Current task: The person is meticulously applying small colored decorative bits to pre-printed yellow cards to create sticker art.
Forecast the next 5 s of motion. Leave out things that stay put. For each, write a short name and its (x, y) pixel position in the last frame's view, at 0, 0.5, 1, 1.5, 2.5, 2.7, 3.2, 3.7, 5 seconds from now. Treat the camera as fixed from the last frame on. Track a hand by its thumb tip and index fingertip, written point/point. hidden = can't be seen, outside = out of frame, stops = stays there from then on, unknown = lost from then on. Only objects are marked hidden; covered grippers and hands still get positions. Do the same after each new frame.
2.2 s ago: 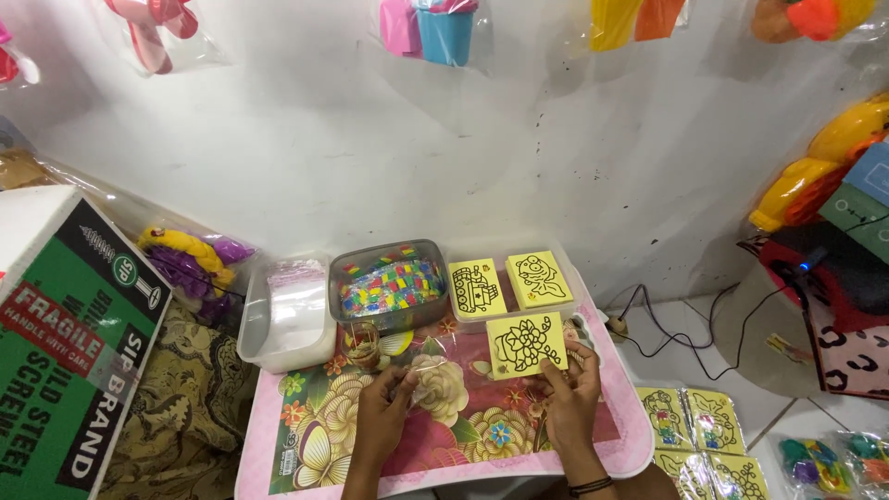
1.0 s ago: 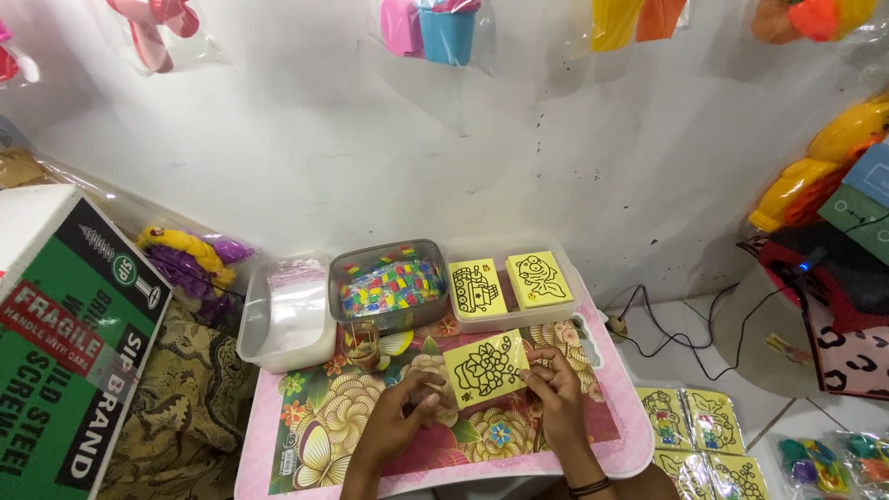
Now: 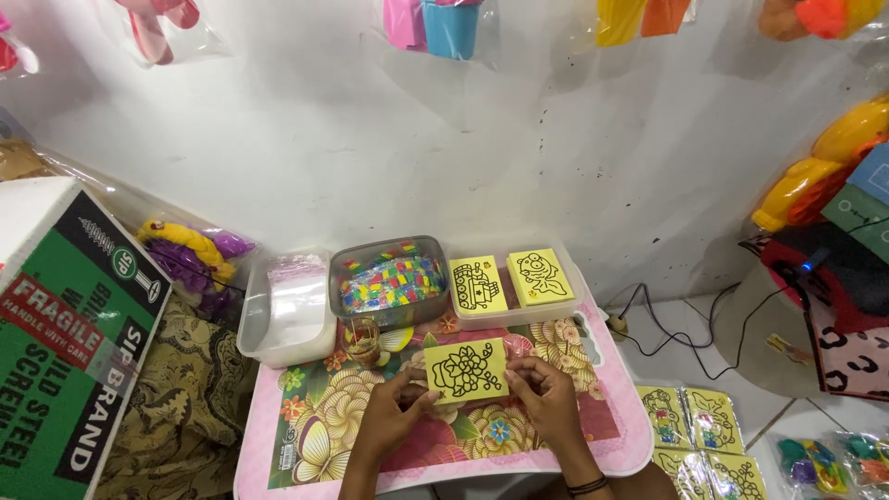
yellow card with grape drawing: (467, 371) (464, 370) (455, 374) (449, 376) stops
right hand: (506, 377)/(504, 371) (503, 381)/(503, 363) (500, 385)/(496, 365) (497, 389)/(490, 366) (498, 384)/(485, 374) (503, 379)/(490, 373) (512, 377)/(513, 343) (510, 378)/(499, 354) (502, 385)/(500, 347)

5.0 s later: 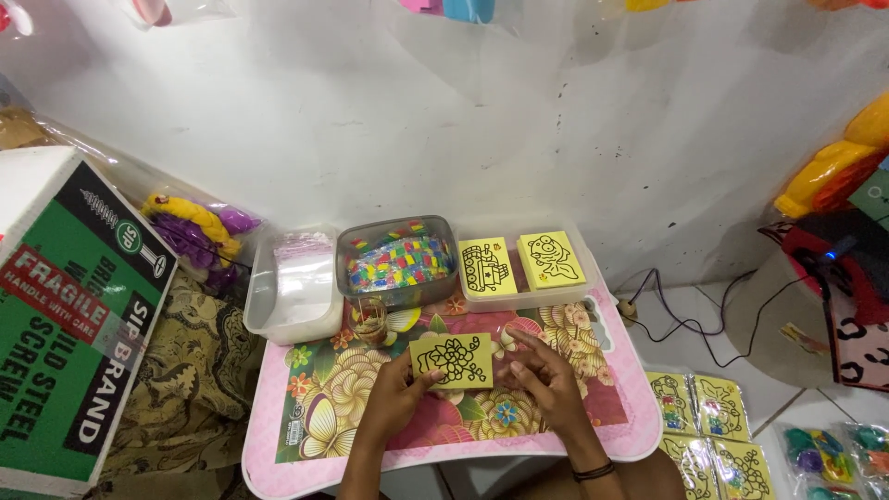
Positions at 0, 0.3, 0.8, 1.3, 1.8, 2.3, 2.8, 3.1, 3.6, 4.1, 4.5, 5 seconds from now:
yellow card with grape drawing: (453, 361) (451, 360) (451, 361) (444, 358) (440, 351) (461, 339) (454, 342) (432, 367) (435, 348) (437, 346) (437, 349) (440, 356)
clear plastic sleeve: (492, 361) (492, 361) (491, 361) (495, 358) (484, 345) (495, 337) (490, 336) (488, 330) (484, 334) (486, 335) (487, 344) (489, 350)
thin wooden stick: hidden hidden hidden hidden hidden hidden hidden (393, 339) (511, 296) (520, 320) (506, 327) (514, 346)
left hand: (441, 372)/(442, 350) (441, 371)/(442, 352) (434, 363)/(442, 355) (426, 360)/(436, 352) (422, 353)/(430, 344) (412, 364)/(430, 359) (411, 366)/(424, 344) (418, 351)/(427, 346) (416, 350)/(427, 342) (420, 351)/(430, 343) (420, 353)/(429, 341) (423, 359)/(431, 346)
right hand: (510, 367)/(509, 329) (512, 367)/(508, 331) (510, 370)/(508, 330) (531, 356)/(539, 324) (506, 336)/(501, 314) (356, 340)/(357, 319) (343, 341)/(358, 326) (388, 314)/(368, 292) (526, 296)/(523, 287) (526, 321)/(540, 309) (519, 329)/(522, 320) (502, 346)/(501, 337)

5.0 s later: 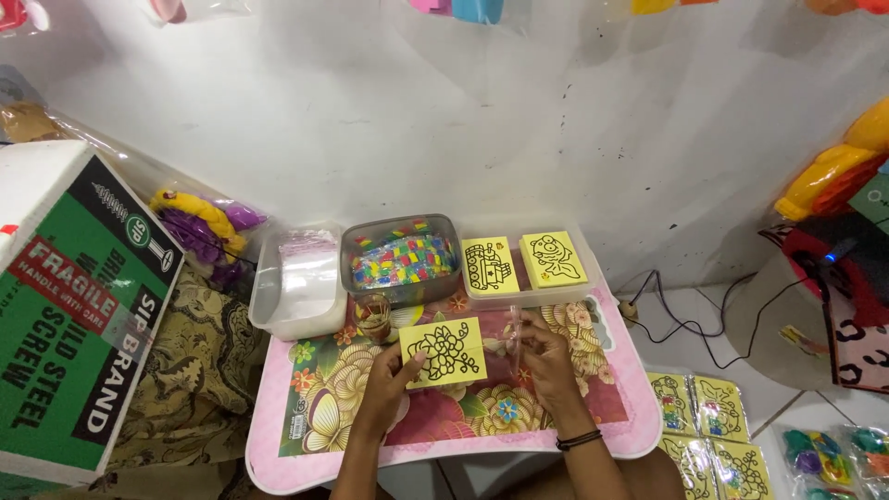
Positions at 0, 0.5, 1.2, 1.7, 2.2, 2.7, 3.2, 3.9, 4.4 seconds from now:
yellow card with grape drawing: (443, 353) (473, 350) (470, 354) stops
left hand: (426, 355)/(434, 343) (458, 349)/(464, 340) (458, 354)/(463, 344) (455, 355)/(460, 344) stops
right hand: (505, 343)/(504, 335) (494, 350)/(492, 344) (488, 358)/(492, 356) (498, 348)/(498, 348) (496, 349)/(489, 352) (493, 351)/(478, 362) (550, 326)/(507, 335) (533, 334)/(519, 346) (541, 330)/(522, 312)

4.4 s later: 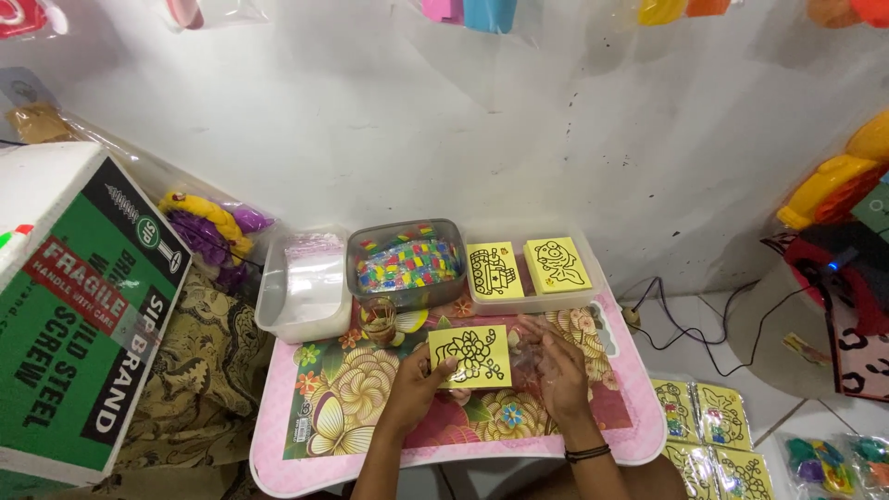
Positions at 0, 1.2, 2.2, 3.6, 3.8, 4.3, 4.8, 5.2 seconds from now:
clear plastic sleeve: (504, 354) (493, 348) (489, 343) (496, 341) (495, 341) (495, 340) (496, 343) (493, 356)
small packet of colored bits: hidden hidden (396, 264) (530, 282) (548, 309) (521, 332) (491, 335) (475, 348)
right hand: (545, 337)/(527, 318) (407, 284)/(407, 287) (406, 272)/(391, 274) (535, 280)/(541, 258) (556, 307)/(561, 285) (516, 337)/(521, 308) (500, 339)/(514, 307) (481, 343)/(499, 344)

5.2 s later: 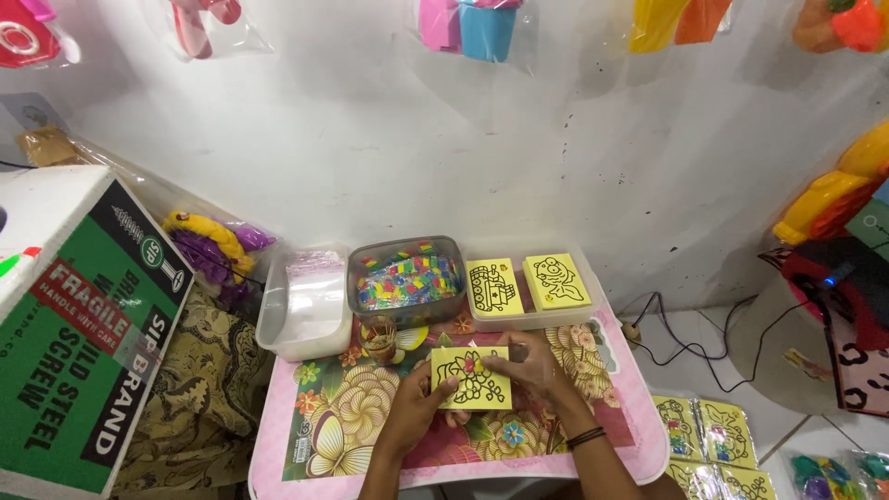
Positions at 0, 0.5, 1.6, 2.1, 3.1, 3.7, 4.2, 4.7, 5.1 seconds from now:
yellow card with grape drawing: (471, 378) (469, 376) (474, 382) (482, 385) (460, 354) (470, 364) (459, 376) (454, 369) (453, 369)
clear plastic sleeve: (493, 374) (491, 373) (496, 381) (503, 381) (478, 347) (477, 353) (456, 363) (450, 357) (449, 356)
small packet of colored bits: (475, 365) (472, 366) (467, 365) (470, 366) (444, 344) (465, 365) (466, 382) (461, 372) (460, 370)
left hand: (459, 377)/(462, 367) (456, 374)/(460, 361) (461, 378)/(465, 368) (460, 379)/(447, 403) (437, 360)/(451, 359) (451, 376)/(454, 356) (462, 380)/(449, 351) (457, 374)/(441, 346) (455, 373)/(439, 343)
right hand: (481, 360)/(500, 362) (488, 367)/(485, 364) (482, 364)/(487, 369) (487, 366)/(494, 370) (494, 374)/(500, 340) (490, 374)/(486, 358) (491, 371)/(485, 369) (483, 375)/(481, 367) (486, 377)/(479, 365)

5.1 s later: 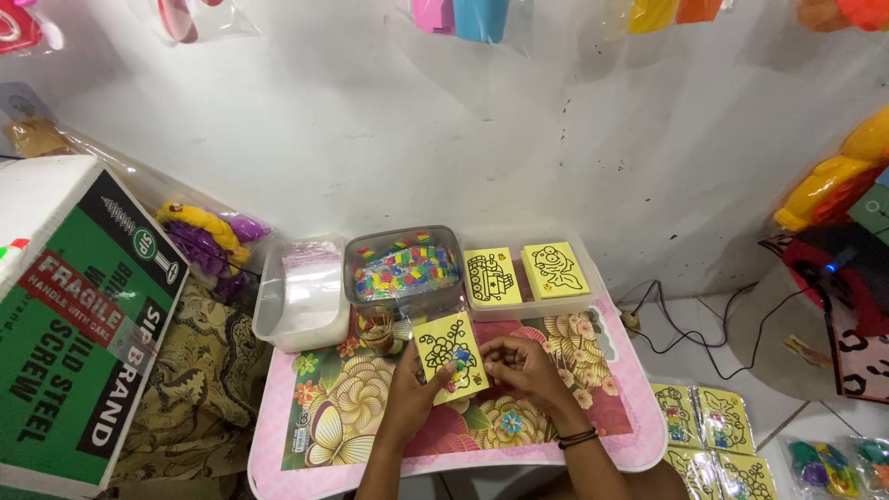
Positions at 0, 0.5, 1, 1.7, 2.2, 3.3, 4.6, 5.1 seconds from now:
yellow card with grape drawing: (451, 358) (451, 358) (450, 357) (450, 357) (451, 358) (450, 356) (472, 369) (471, 370)
clear plastic sleeve: (447, 346) (447, 345) (446, 345) (446, 344) (447, 346) (446, 344) (468, 355) (469, 356)
small packet of colored bits: (458, 360) (459, 360) (457, 360) (457, 360) (458, 361) (460, 359) (481, 381) (478, 383)
left hand: (454, 362)/(438, 333) (455, 362)/(439, 334) (452, 361)/(438, 334) (453, 362)/(438, 333) (456, 363)/(440, 333) (455, 363)/(441, 333) (447, 358)/(444, 360) (445, 356)/(447, 355)
right hand: (485, 366)/(478, 355) (479, 371)/(473, 346) (488, 377)/(474, 342) (484, 377)/(474, 342) (477, 380)/(472, 343) (475, 383)/(475, 324) (491, 352)/(481, 339) (491, 352)/(482, 340)

